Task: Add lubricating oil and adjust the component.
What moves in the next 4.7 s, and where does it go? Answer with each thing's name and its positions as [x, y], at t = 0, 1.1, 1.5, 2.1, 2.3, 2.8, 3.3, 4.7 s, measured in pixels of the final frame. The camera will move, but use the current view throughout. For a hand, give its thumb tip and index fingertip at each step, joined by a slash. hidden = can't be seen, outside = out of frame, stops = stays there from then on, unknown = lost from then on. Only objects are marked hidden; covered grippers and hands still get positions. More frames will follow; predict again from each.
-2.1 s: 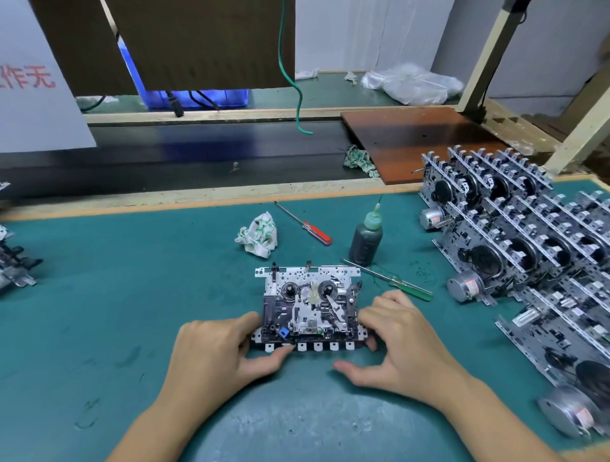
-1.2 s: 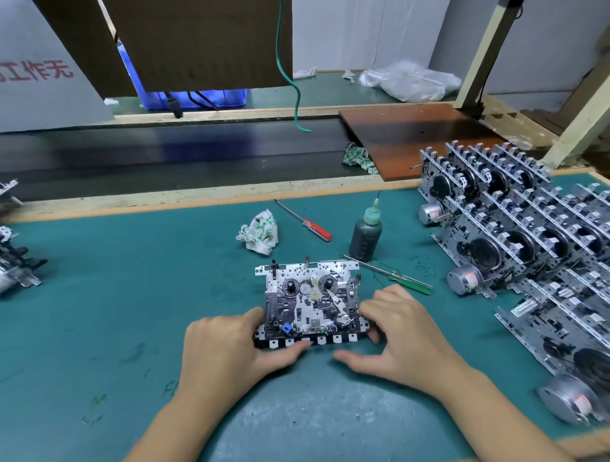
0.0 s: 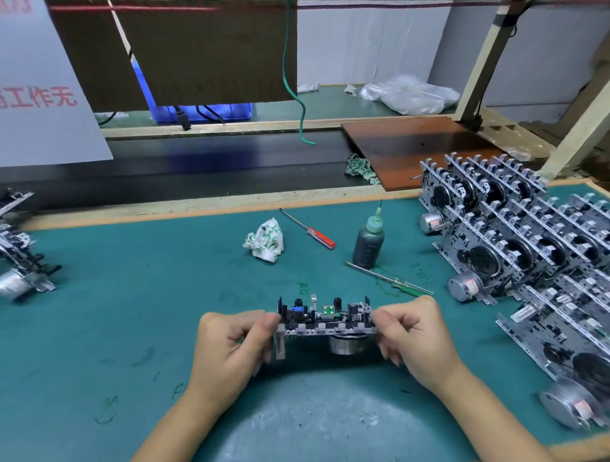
metal cassette mechanism with motor: [324, 324] [328, 309] [330, 304] [333, 301] stops
left hand: [272, 305]/[266, 350] [313, 296]/[316, 263] [318, 280]/[332, 273] [327, 276]/[332, 277] stops
right hand: [368, 309]/[389, 358] [340, 312]/[343, 282] [340, 308]/[344, 279] [340, 306]/[345, 277] [339, 307]/[342, 276] [358, 302]/[362, 298] [342, 306]/[344, 280] [364, 300]/[368, 302]

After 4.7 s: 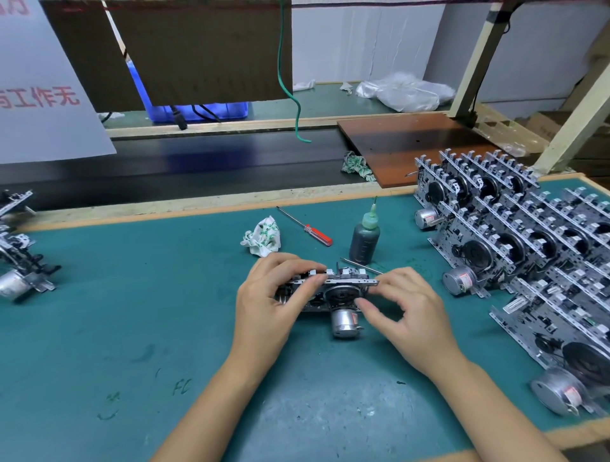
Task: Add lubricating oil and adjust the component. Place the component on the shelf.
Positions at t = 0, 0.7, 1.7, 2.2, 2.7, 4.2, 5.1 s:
metal cassette mechanism with motor: [327, 292] [328, 300] outside outside outside hidden hidden
left hand: [321, 271]/[327, 268] [301, 272]/[302, 261] outside outside [538, 282]/[542, 262] outside outside
right hand: [359, 294]/[364, 296] [314, 280]/[338, 268] outside outside [566, 274]/[572, 263] outside outside

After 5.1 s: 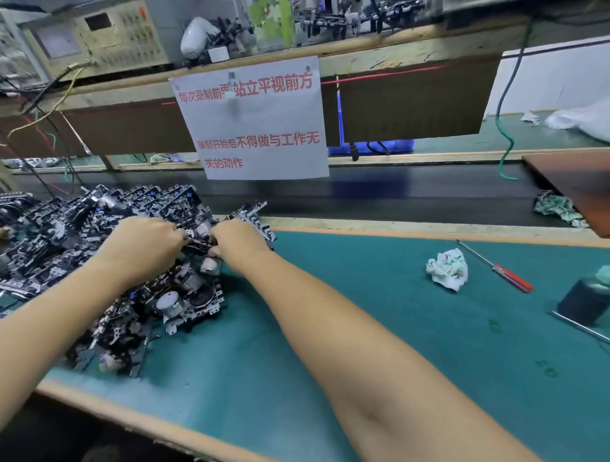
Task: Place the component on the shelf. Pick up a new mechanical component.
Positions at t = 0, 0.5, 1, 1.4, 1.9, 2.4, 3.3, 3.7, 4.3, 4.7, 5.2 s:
metal cassette mechanism with motor: [198, 248] [231, 255] [449, 330] [511, 385] [488, 397] [515, 363] [524, 360] [527, 361] [526, 365] [521, 351] [496, 320]
left hand: [176, 234]/[173, 244] [252, 230]/[257, 223] [470, 272]/[472, 252] [479, 342]/[484, 341] [438, 363]/[445, 358] [513, 418]/[531, 388] [509, 412]/[492, 288] [512, 419]/[502, 290] [515, 429]/[507, 295] [522, 402]/[465, 272] [470, 268]/[538, 293]
right hand: [214, 243]/[218, 236] [244, 249]/[256, 251] [487, 304]/[493, 328] [550, 341]/[544, 353] [519, 327]/[542, 338] [497, 319]/[475, 279] [564, 337]/[533, 312] [566, 333]/[541, 313] [528, 425]/[512, 308] [531, 393]/[515, 319] [533, 325]/[554, 365]

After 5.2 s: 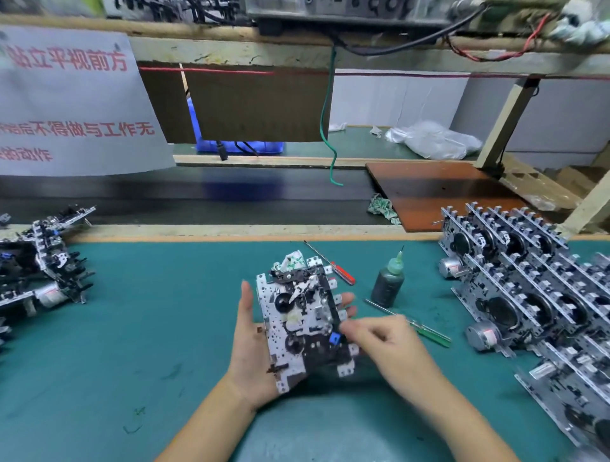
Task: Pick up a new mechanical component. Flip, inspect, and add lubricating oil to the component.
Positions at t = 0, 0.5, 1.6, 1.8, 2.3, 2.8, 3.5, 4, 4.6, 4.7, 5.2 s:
metal cassette mechanism with motor: [305, 322] [318, 333] [315, 342] [312, 342] [313, 343] [316, 324] [310, 330] stops
green-handled screwdriver: [412, 324] [379, 324] [388, 379] [393, 380] [399, 378] [397, 350] [383, 349] stops
oil bottle with green nozzle: [388, 283] [388, 283] [388, 283] [388, 283] [388, 283] [388, 283] [388, 283] [402, 272] [406, 293] [404, 293] [401, 295]
left hand: [278, 276]/[344, 289] [288, 280]/[347, 312] [291, 293]/[340, 321] [290, 293]/[338, 320] [295, 293]/[338, 319] [274, 287]/[338, 312] [288, 291]/[335, 305] [295, 292]/[341, 308] stops
right hand: [327, 324]/[350, 353] [377, 322]/[382, 326] [341, 347]/[365, 386] [339, 344]/[369, 389] [336, 346]/[389, 378] [362, 301]/[367, 337] [378, 290]/[412, 264] [411, 268]/[409, 267] [413, 265]/[403, 285] [410, 268]/[402, 288] [405, 270]/[399, 289]

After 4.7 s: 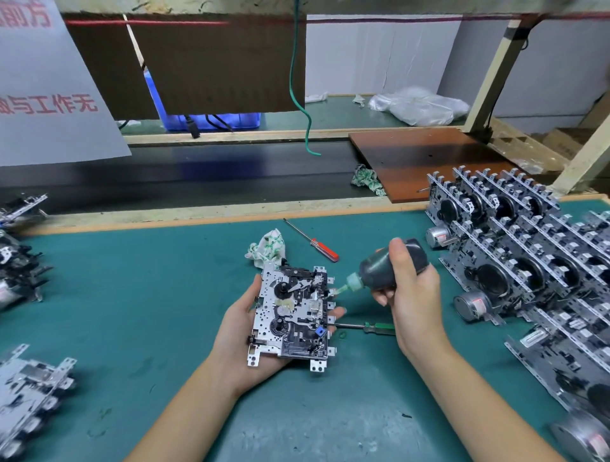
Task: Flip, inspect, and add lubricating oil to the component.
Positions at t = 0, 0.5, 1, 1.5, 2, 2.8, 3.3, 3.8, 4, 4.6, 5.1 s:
metal cassette mechanism with motor: [293, 315] [292, 316] [291, 312] [284, 300] [280, 301] [294, 354] [317, 321] stops
oil bottle with green nozzle: [387, 267] [384, 269] [385, 255] [360, 263] [369, 265] stops
left hand: [273, 272]/[323, 287] [272, 272]/[324, 287] [262, 272]/[317, 285] [229, 262]/[303, 276] [235, 259]/[305, 276] [265, 263]/[286, 337] [318, 374]/[269, 352] [311, 363]/[258, 373] [318, 380]/[259, 369] [310, 363]/[259, 371] [305, 358]/[255, 366]
right hand: [393, 239]/[385, 261] [387, 241]/[382, 263] [393, 243]/[382, 240] [352, 273]/[359, 250] [355, 287]/[378, 274] [336, 380]/[357, 343] [343, 352]/[376, 343] [336, 362]/[375, 350] stops

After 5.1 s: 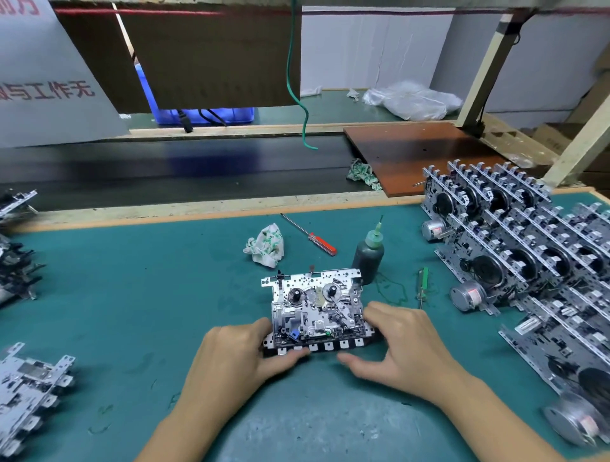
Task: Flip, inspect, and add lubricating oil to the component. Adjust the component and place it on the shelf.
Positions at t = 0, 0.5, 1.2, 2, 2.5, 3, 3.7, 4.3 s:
left hand: [306, 350]/[256, 360] [300, 355]/[255, 356] [313, 360]/[255, 366] [318, 379]/[258, 364] [259, 284]/[255, 350] [311, 284]/[324, 265] [319, 290]/[333, 288] [316, 288]/[324, 285]
right hand: [338, 351]/[376, 341] [340, 356]/[376, 345] [338, 358]/[374, 345] [339, 352]/[379, 345] [344, 276]/[367, 337] [330, 319]/[340, 288] [321, 322]/[323, 296] [354, 316]/[374, 327]

